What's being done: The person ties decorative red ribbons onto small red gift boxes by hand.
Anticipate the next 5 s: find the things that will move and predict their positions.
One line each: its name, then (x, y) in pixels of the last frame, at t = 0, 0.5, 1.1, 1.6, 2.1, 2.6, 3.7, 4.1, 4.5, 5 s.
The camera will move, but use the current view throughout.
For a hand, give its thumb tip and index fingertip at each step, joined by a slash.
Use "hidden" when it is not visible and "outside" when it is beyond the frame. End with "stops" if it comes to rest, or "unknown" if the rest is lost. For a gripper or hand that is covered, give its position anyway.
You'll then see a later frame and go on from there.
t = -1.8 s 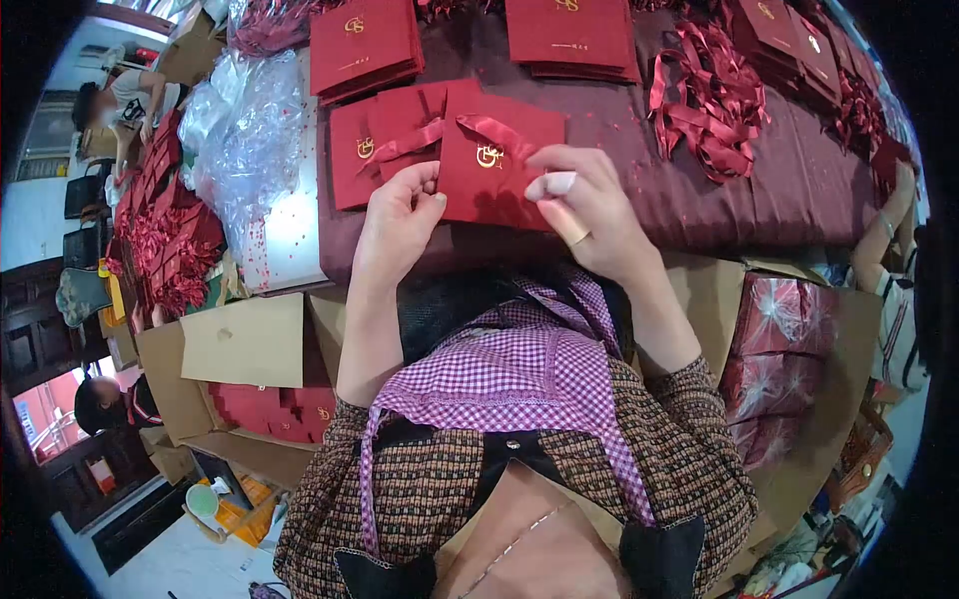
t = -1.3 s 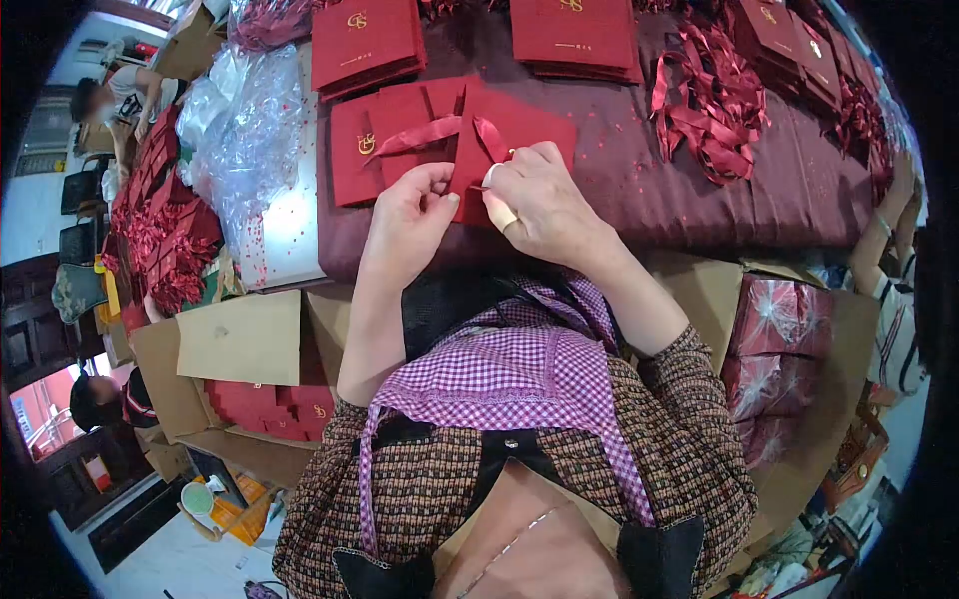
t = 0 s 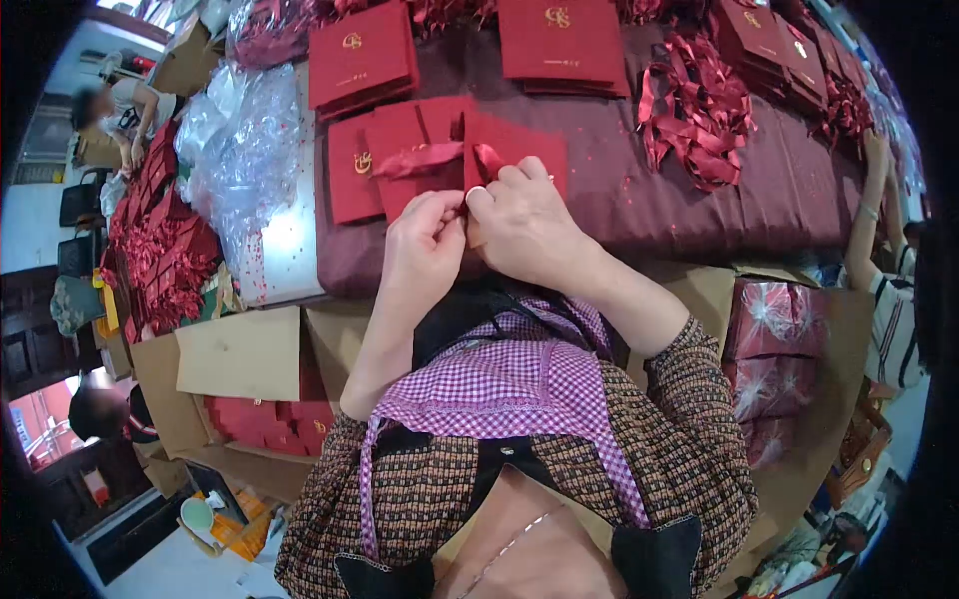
red paper gift bag with gold logo: (514, 168) (521, 197) (518, 297) (501, 297) (508, 249) (494, 221) (563, 31) stops
red satin ribbon: (487, 156) (499, 174) (457, 222) (432, 253) (468, 195) (467, 162) outside stops
red satin ribbon: hidden hidden hidden hidden hidden hidden hidden (669, 137) (615, 164) (611, 158)
red satin ribbon: hidden hidden hidden hidden hidden hidden hidden (645, 114) (567, 126) (572, 129)
left hand: (455, 220)/(457, 198) (458, 234)/(463, 223) (465, 272)/(473, 266) (389, 216)/(393, 228) (431, 224)/(456, 211) (396, 177)/(441, 173) (341, 215)/(358, 206) (334, 194)/(336, 184) (352, 178)/(341, 169) (359, 178)/(346, 169)
right hand: (471, 223)/(488, 215) (492, 250)/(518, 235) (479, 278)/(503, 248) (475, 285)/(497, 254) (466, 190)/(496, 177) (569, 251)/(496, 219) (662, 116)/(637, 100) (631, 156)/(619, 145) (559, 168)/(536, 145) (618, 142)/(616, 107)

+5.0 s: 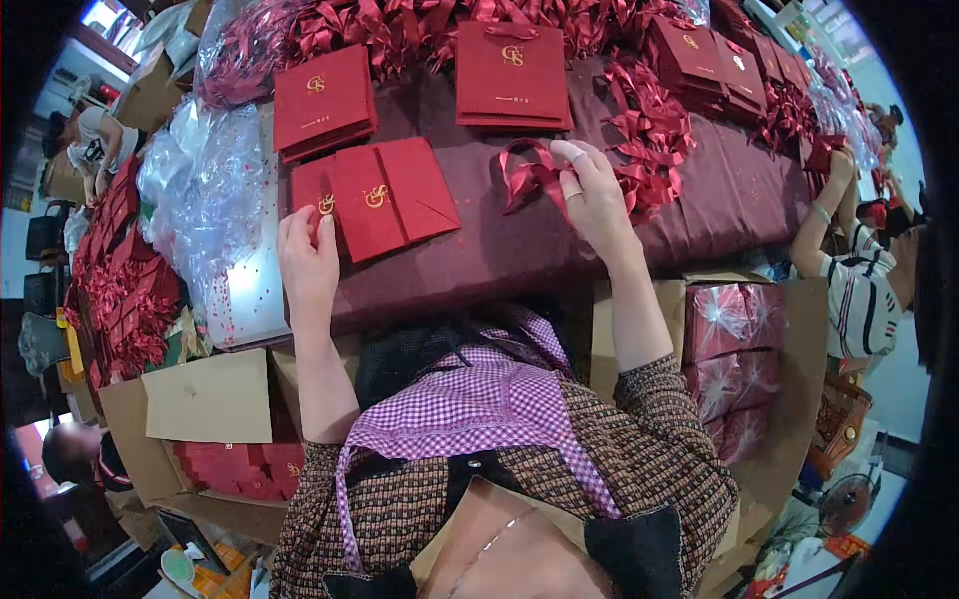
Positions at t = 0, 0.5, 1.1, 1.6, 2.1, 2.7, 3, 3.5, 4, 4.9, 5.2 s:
red paper gift bag with gold logo: (391, 196) (390, 195) (401, 195) (415, 212) (411, 235) (411, 247) (413, 251) (422, 259) (459, 273) (462, 289) (482, 297)
red satin ribbon: (557, 189) (553, 204) (548, 224) (552, 227) (558, 226) (542, 221) (543, 220) (544, 223) (581, 219) (602, 232) (615, 239)
left hand: (324, 219)/(311, 210) (334, 197)/(320, 195) (360, 189)/(345, 184) (368, 188)/(365, 175) (372, 213)/(368, 193) (384, 223)/(378, 204) (386, 224)/(381, 209) (390, 230)/(388, 215) (413, 231)/(414, 212) (392, 246)/(398, 237) (417, 252)/(428, 235)
right hand: (563, 173)/(560, 141) (513, 198)/(512, 187) (448, 213)/(444, 201) (450, 214)/(449, 206) (424, 218)/(425, 209) (408, 215)/(415, 211) (408, 217)/(417, 211) (411, 224)/(426, 225) (435, 222)/(444, 220) (452, 273)/(455, 232) (448, 260)/(448, 239)

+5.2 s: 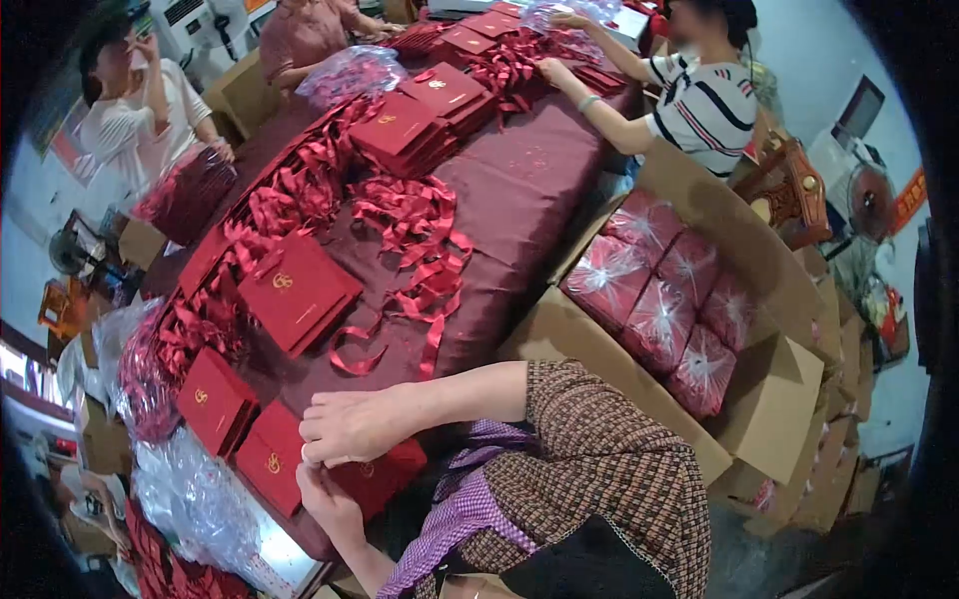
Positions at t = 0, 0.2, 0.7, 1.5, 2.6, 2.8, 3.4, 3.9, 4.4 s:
red paper gift bag with gold logo: (375, 469) (382, 473) (390, 477) (391, 480) (329, 453) (321, 455) (322, 450) (315, 444) (318, 441)
red satin ribbon: (432, 347) (432, 350) (436, 350) hidden (321, 443) (327, 441) (318, 436) (313, 429) (309, 426)
left hand: (324, 469)/(320, 455) (331, 473)/(328, 461) (339, 479)/(334, 462) (325, 486)/(333, 487) (296, 482)/(297, 475) (295, 482)/(298, 481) (296, 478)/(295, 477) (293, 471)/(296, 468) (310, 480)/(296, 463)
right hand: (334, 466)/(322, 455) (349, 475)/(335, 463) (349, 475)/(338, 464) (361, 481)/(351, 474) (336, 399)/(317, 379) (361, 389)/(342, 371) (395, 436)/(381, 443) (390, 425)/(366, 437) (386, 433)/(374, 429)

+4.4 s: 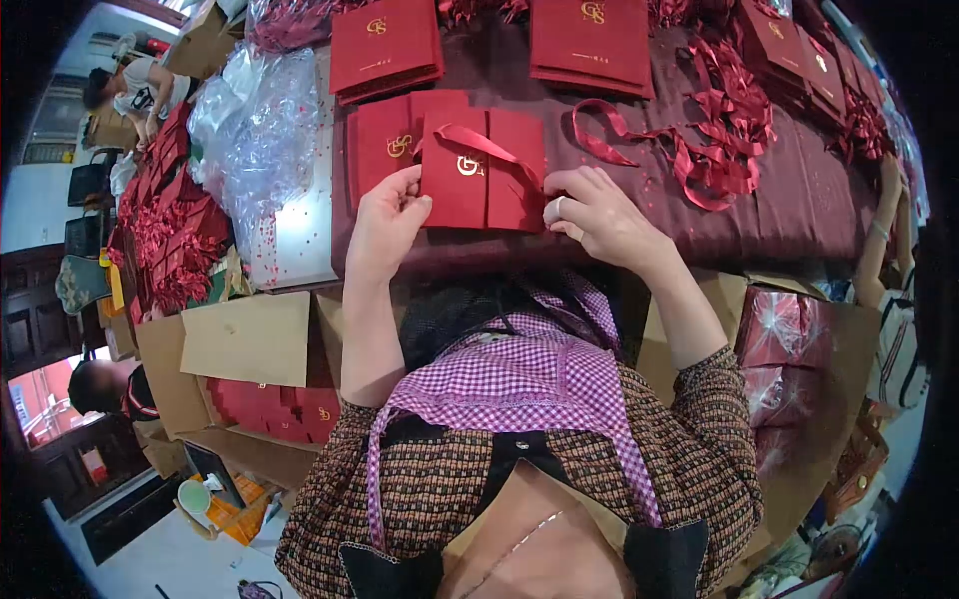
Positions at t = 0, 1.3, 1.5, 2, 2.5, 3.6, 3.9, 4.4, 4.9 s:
red paper gift bag with gold logo: (481, 169) (499, 165) (506, 162) (505, 135) (471, 141) (485, 140) (494, 128) (549, 138) (603, 149)
red satin ribbon: (491, 148) (492, 137) (496, 134) (502, 132) (478, 142) (491, 137) (493, 139) (530, 144) (582, 154)
left hand: (429, 198)/(430, 168) (459, 205)/(457, 177) (464, 205)/(462, 181) (469, 197)/(463, 182) (458, 202)/(450, 197) (485, 222)/(476, 217) (466, 220)/(470, 201) (489, 213)/(488, 199) (524, 211)/(529, 188)
right hand: (559, 233)/(557, 219) (497, 207)/(500, 196) (492, 201)/(500, 195) (489, 207)/(493, 196) (481, 203)/(474, 194) (503, 201)/(513, 196) (483, 224)/(498, 221) (519, 221)/(529, 206) (562, 223)/(575, 221)

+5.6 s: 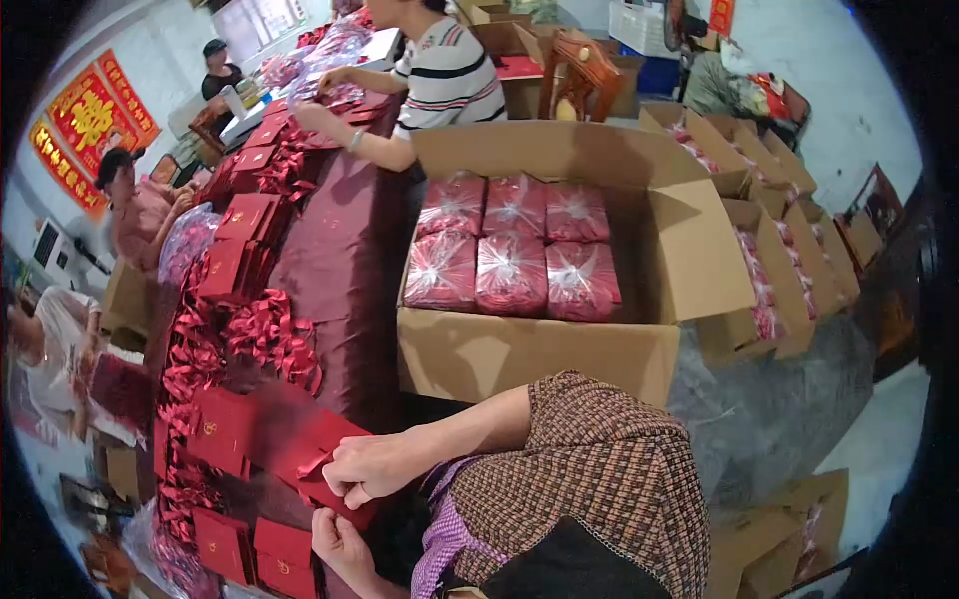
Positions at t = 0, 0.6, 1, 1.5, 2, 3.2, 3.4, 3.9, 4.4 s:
red paper gift bag with gold logo: (327, 461) (351, 455) (396, 466) (407, 481) (399, 478) (322, 520) (302, 519) (302, 514) (314, 510)
red satin ribbon: (313, 466) (335, 460) (363, 468) (397, 477) (384, 472) (294, 557) (274, 541) (280, 507) (298, 500)
left hand: (338, 517)/(337, 514) (355, 512)/(353, 514) (369, 520)/(363, 497) (384, 527)/(382, 528) (378, 522)/(377, 523) (282, 575)/(287, 572) (273, 574)/(271, 567) (290, 543)/(296, 541) (306, 536)/(315, 543)
right hand: (353, 503)/(350, 489) (372, 503)/(372, 493) (377, 526)/(351, 524) (335, 258)/(332, 194) (340, 263)/(322, 243) (311, 536)/(307, 530) (292, 518)/(289, 517) (240, 485)/(236, 485) (271, 489)/(280, 487)

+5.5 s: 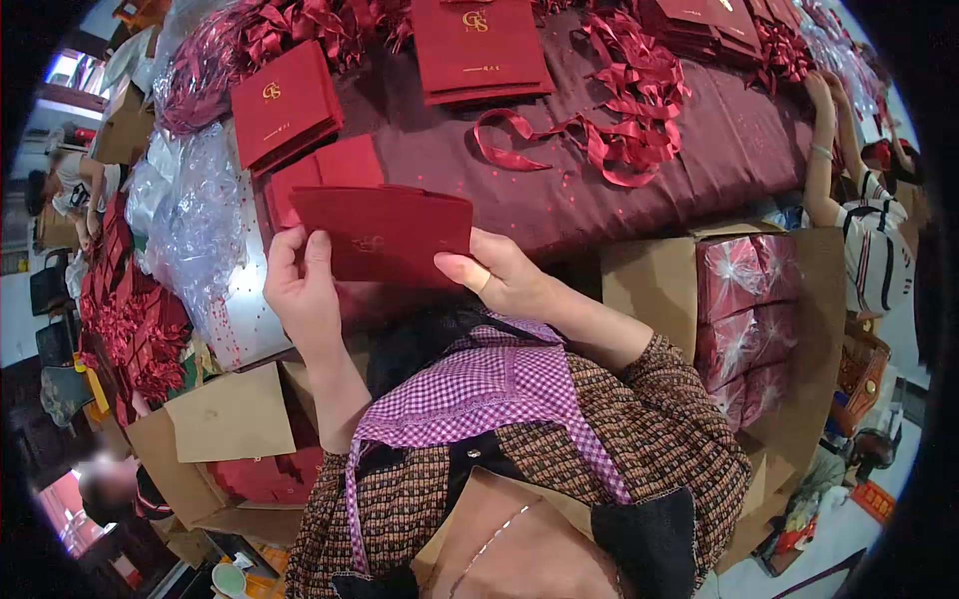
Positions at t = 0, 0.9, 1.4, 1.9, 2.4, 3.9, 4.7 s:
red paper gift bag with gold logo: (382, 240) (385, 230) (380, 233) (391, 235) (395, 237) (436, 285) (421, 262)
red satin ribbon: (501, 130) (483, 135) (486, 126) (501, 188) (501, 184) (543, 185) (361, 211)
left hand: (317, 233)/(309, 227) (328, 233)/(329, 217) (326, 237)/(323, 224) (347, 234)/(341, 219) (355, 234)/(344, 215) (381, 268)/(382, 258) (348, 271)/(337, 256)
right hand: (438, 268)/(418, 238) (504, 188)/(496, 169) (467, 208)/(466, 196) (383, 223)/(378, 211) (375, 212)/(379, 206) (394, 249)/(364, 231) (413, 189)/(407, 182)

